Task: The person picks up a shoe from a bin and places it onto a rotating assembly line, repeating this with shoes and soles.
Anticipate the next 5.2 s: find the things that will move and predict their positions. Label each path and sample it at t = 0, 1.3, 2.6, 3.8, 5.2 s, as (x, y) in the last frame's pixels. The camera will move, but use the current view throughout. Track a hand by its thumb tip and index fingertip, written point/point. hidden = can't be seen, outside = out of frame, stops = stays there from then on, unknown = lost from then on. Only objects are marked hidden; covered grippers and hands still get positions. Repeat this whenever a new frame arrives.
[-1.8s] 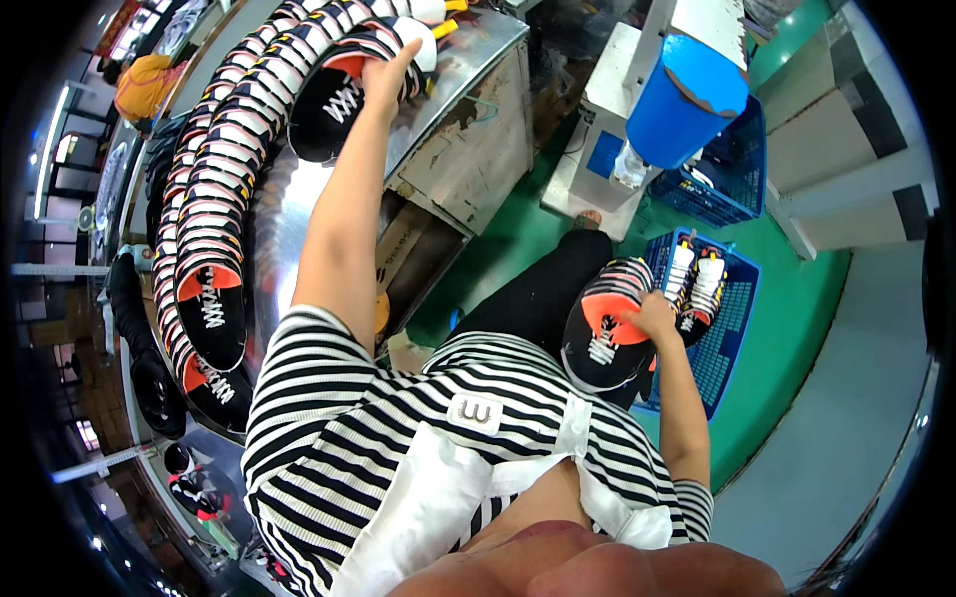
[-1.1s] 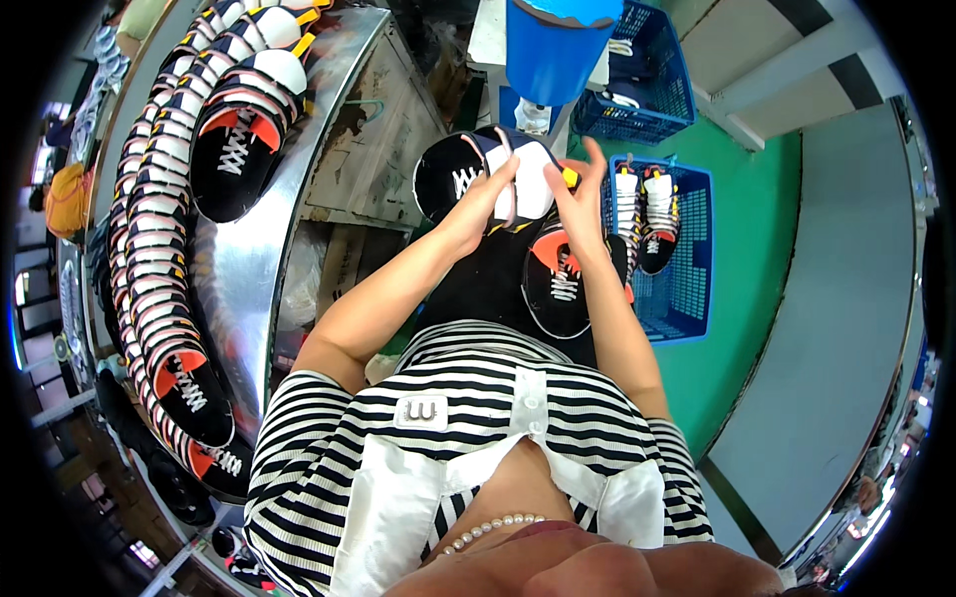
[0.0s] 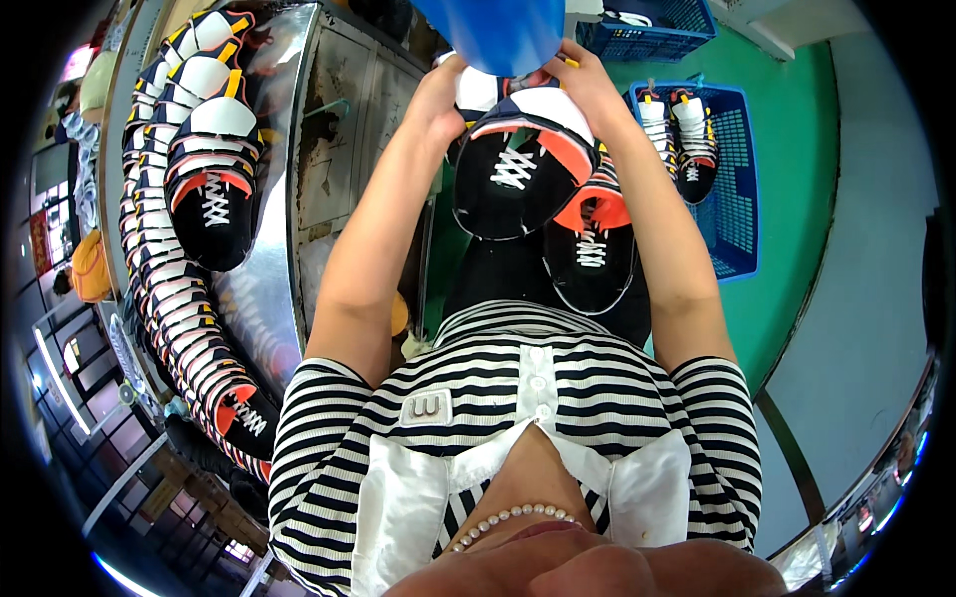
nested pair of black shoe uppers: (511, 152) (456, 132) (206, 242) stops
nested pair of black shoe uppers: (590, 246) (590, 246) (481, 173) (513, 156) (429, 159)
left hand: (466, 47)/(487, 54) (442, 78)/(461, 80) (491, 122)/(535, 134) (479, 51)/(498, 52) (406, 131)/(417, 128)
right hand: (541, 56)/(534, 62) (572, 69)/(569, 74) (526, 189)/(600, 116) (536, 60)/(536, 78) (588, 155)/(589, 114)

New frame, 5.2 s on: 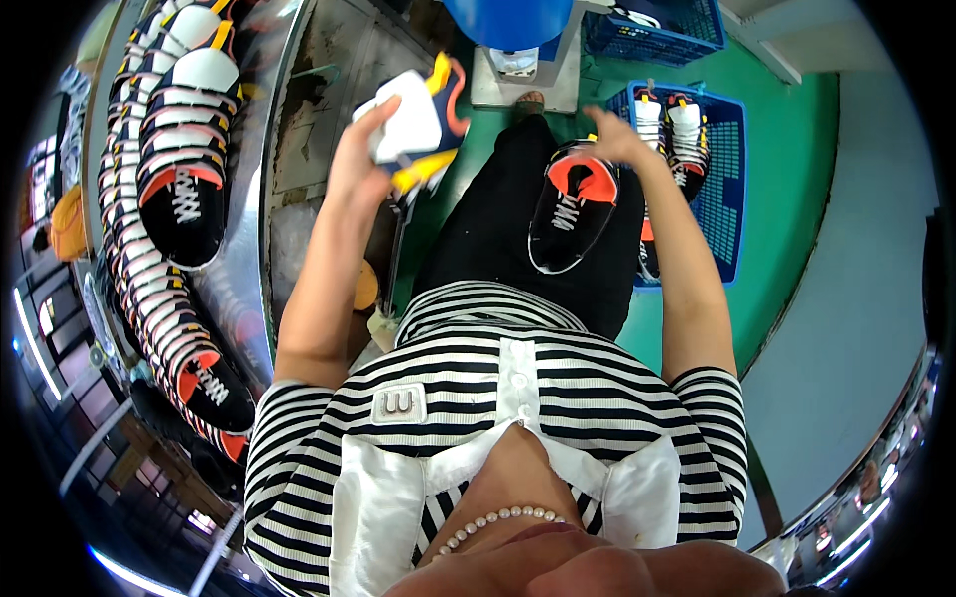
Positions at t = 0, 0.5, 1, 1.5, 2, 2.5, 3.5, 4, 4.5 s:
nested pair of black shoe uppers: (414, 131) (185, 259) (182, 230) (182, 230) (182, 230) (182, 230) (182, 230) (182, 230) hidden
nested pair of black shoe uppers: (572, 206) (585, 178) (487, 185) (562, 165) (475, 103) (505, 111) (482, 70) (195, 306) (173, 275)
left hand: (394, 100)/(406, 98) (178, 199)/(173, 200) (288, 232)/(299, 207) (515, 132)/(537, 140) (486, 83)/(488, 74) (411, 45)/(428, 44) (480, 32)/(503, 39) (193, 293)/(178, 285) (158, 237)/(170, 248)
right hand: (578, 148)/(585, 107) (624, 136)/(649, 113) (531, 148)/(602, 122) (653, 133)/(645, 127) (525, 76)/(524, 77) (581, 38)/(577, 58) (551, 41)/(554, 52) (660, 166)/(655, 166) (657, 222)/(654, 222)

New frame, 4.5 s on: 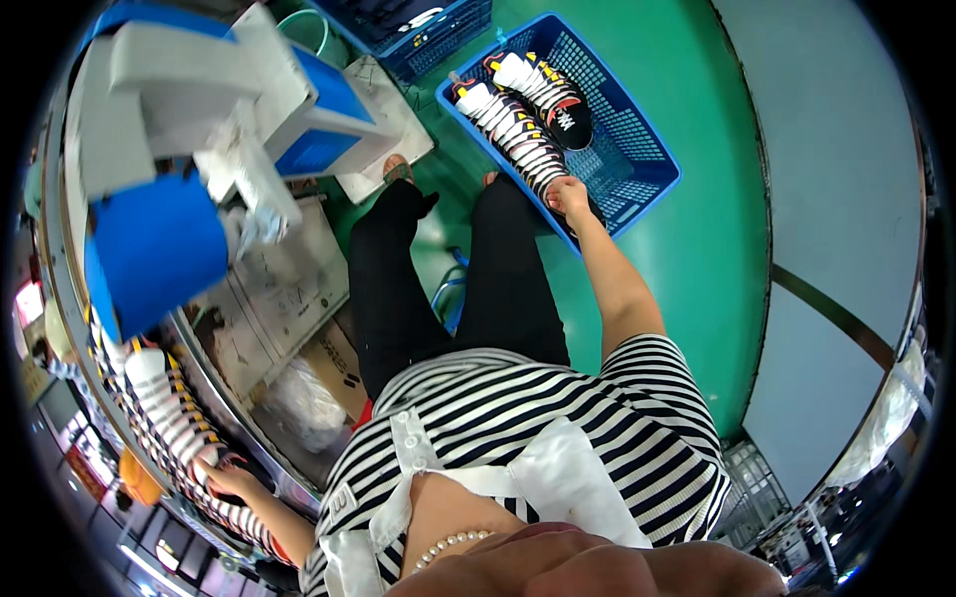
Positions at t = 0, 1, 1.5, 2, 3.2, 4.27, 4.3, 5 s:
nested pair of black shoe uppers: (565, 116) (555, 84) (547, 275) (417, 360) (283, 345) (277, 267) (278, 267) (254, 322)
stack of black and white shoe uppers: (523, 78) (531, 65) (442, 153) (390, 260) (383, 251) stops
left hand: (202, 457)/(214, 459) (528, 78)/(531, 51) (441, 108)/(383, 85) (372, 272)/(415, 266) (254, 327)/(284, 305) (254, 228)/(264, 213) (253, 226)/(263, 210) (276, 289)/(271, 274)
right hand: (553, 181)/(552, 182) (577, 93)/(564, 94) (555, 237)/(518, 219) (399, 320)/(429, 305) (312, 256)/(313, 241) (279, 200)/(285, 206) (278, 198)/(284, 205) (281, 248)/(288, 235)

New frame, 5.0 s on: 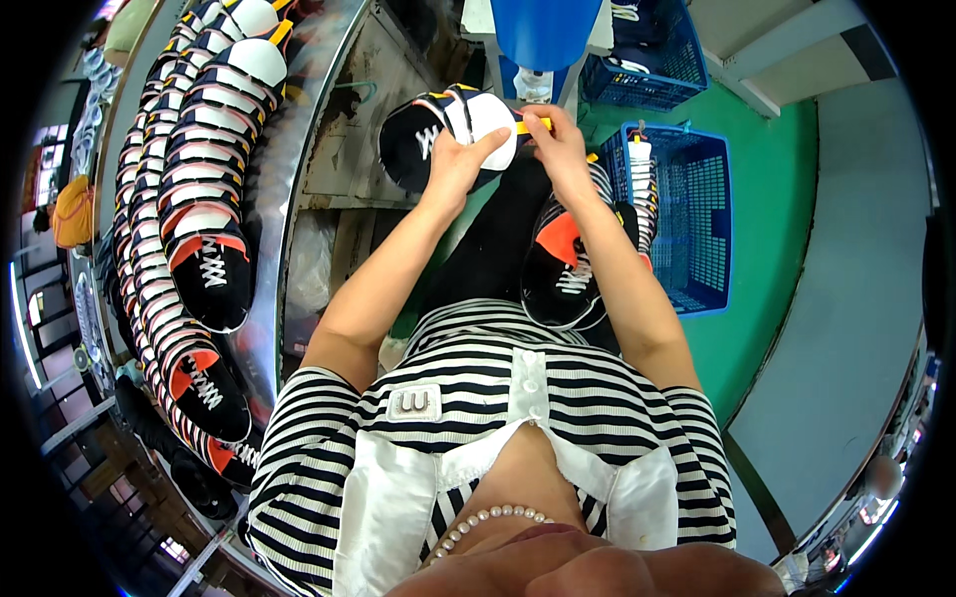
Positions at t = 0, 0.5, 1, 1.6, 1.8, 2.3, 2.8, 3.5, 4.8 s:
nested pair of black shoe uppers: (451, 137) (479, 93) (289, 268) (205, 285) (208, 293) stops
nested pair of black shoe uppers: (565, 269) (565, 269) (576, 269) (553, 205) (518, 201) (488, 158) (491, 123) (469, 160) (263, 354)
left hand: (506, 134)/(502, 122) (510, 71)/(512, 69) (303, 272)/(282, 243) (198, 215)/(183, 211) (253, 264)/(244, 260) (487, 133)/(512, 151) (502, 97)/(506, 104) (430, 127)/(446, 132) (246, 353)/(249, 333)
right hand: (524, 115)/(527, 112) (558, 84)/(554, 88) (596, 224)/(596, 204) (612, 152)/(634, 142) (575, 159)/(605, 141) (574, 126)/(569, 121) (532, 107)/(531, 109) (576, 113)/(575, 109) (589, 201)/(592, 167)

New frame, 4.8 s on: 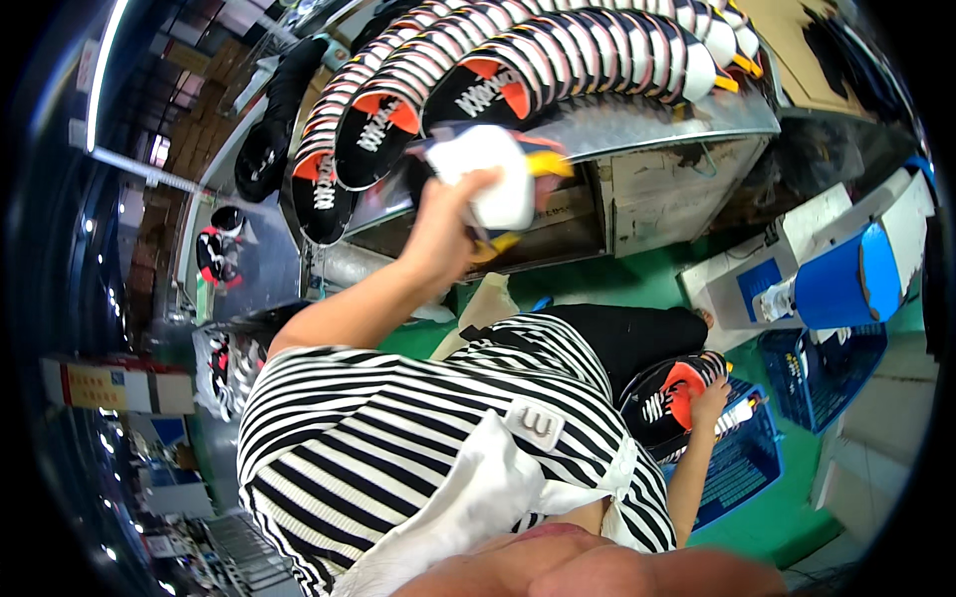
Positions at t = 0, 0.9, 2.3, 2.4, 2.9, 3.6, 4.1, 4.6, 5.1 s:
nested pair of black shoe uppers: (485, 182) (479, 94) (479, 94) (479, 94) (479, 94) (479, 94) (479, 94) (479, 94) hidden
nested pair of black shoe uppers: (665, 403) (724, 381) (766, 303) (764, 305) (734, 309) (763, 248) (721, 271) (413, 138) (460, 124)
stack of black and white shoe uppers: (705, 370) (705, 370) (705, 370) (705, 370) (705, 370) (705, 370) (705, 370) (663, 386) (704, 408)
left hand: (497, 169)/(503, 162) (534, 190)/(543, 167) (769, 279)/(765, 282) (771, 273)/(769, 279) (724, 247)/(723, 255) (768, 284)/(770, 278) (745, 247)/(746, 260) (460, 91)/(451, 83) (548, 174)/(554, 164)
right hand: (691, 391)/(718, 379) (745, 392)/(780, 413) (774, 312)/(765, 313) (776, 311)/(767, 314) (793, 347)/(774, 344) (773, 312)/(767, 316) (738, 348)/(739, 354) (689, 383)/(715, 370) (733, 416)/(762, 426)

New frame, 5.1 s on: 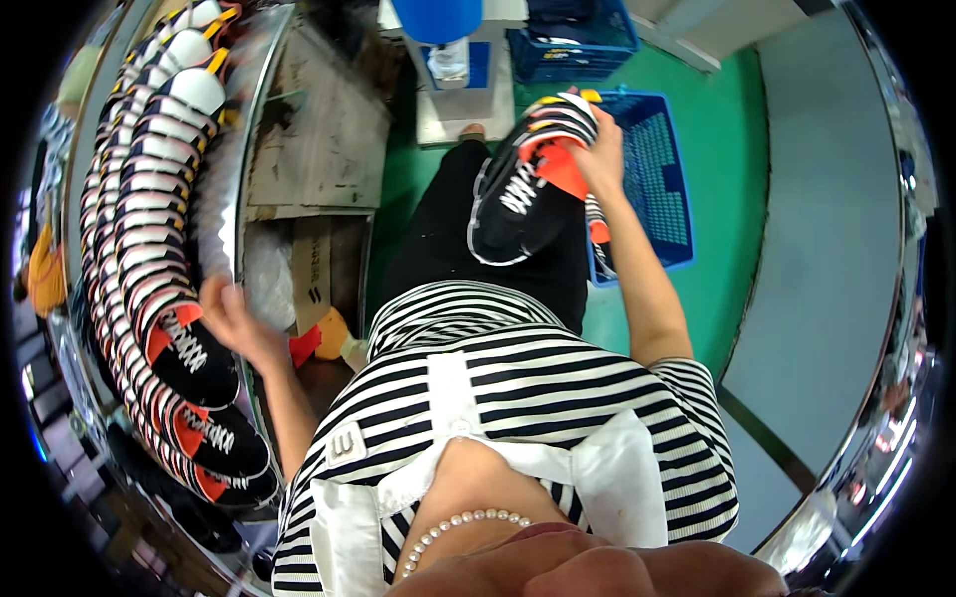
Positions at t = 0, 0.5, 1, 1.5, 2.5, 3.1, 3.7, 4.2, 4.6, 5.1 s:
stack of black and white shoe uppers: (533, 176) (558, 144) (488, 137) (438, 91) (392, 112) (388, 62) (390, 132) (348, 72) (381, 68) (203, 344)
left hand: (230, 290)/(225, 279) (509, 133)/(513, 125) (433, 102)/(442, 109) (430, 66)/(432, 63) (442, 116)/(437, 108) (420, 65)/(421, 60) (432, 130)/(418, 119) (424, 81)/(411, 68) (413, 56)/(428, 60) (206, 315)/(194, 309)
right hand: (565, 140)/(592, 108) (564, 128)/(585, 100) (506, 116)/(514, 109) (462, 66)/(460, 75) (534, 78)/(534, 78) (463, 62)/(469, 70) (485, 80)/(473, 100) (466, 65)/(467, 68) (470, 49)/(471, 53) (449, 127)/(449, 131)

